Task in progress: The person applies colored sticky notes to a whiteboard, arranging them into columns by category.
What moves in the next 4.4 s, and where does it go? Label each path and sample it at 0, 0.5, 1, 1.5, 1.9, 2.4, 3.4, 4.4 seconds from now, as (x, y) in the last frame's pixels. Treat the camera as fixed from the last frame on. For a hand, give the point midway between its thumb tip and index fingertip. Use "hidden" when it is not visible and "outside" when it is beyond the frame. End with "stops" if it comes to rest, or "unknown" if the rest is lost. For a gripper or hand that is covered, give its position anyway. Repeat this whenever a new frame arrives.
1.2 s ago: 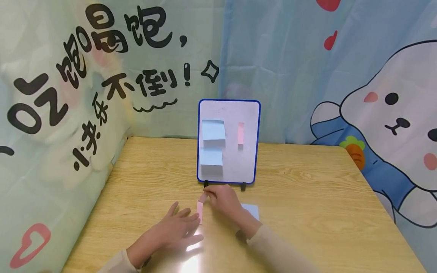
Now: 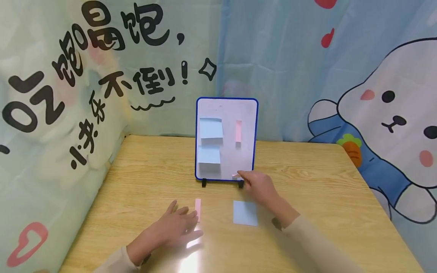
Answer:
narrow pink sticky note: (236, 175) (239, 153) (238, 150) (238, 149) (238, 153) hidden hidden hidden
left hand: (217, 218) (215, 220) (219, 215) (226, 210) (232, 197) (253, 163) unknown
right hand: (253, 172) (257, 153) (255, 151) (255, 151) (252, 157) (250, 161) stops

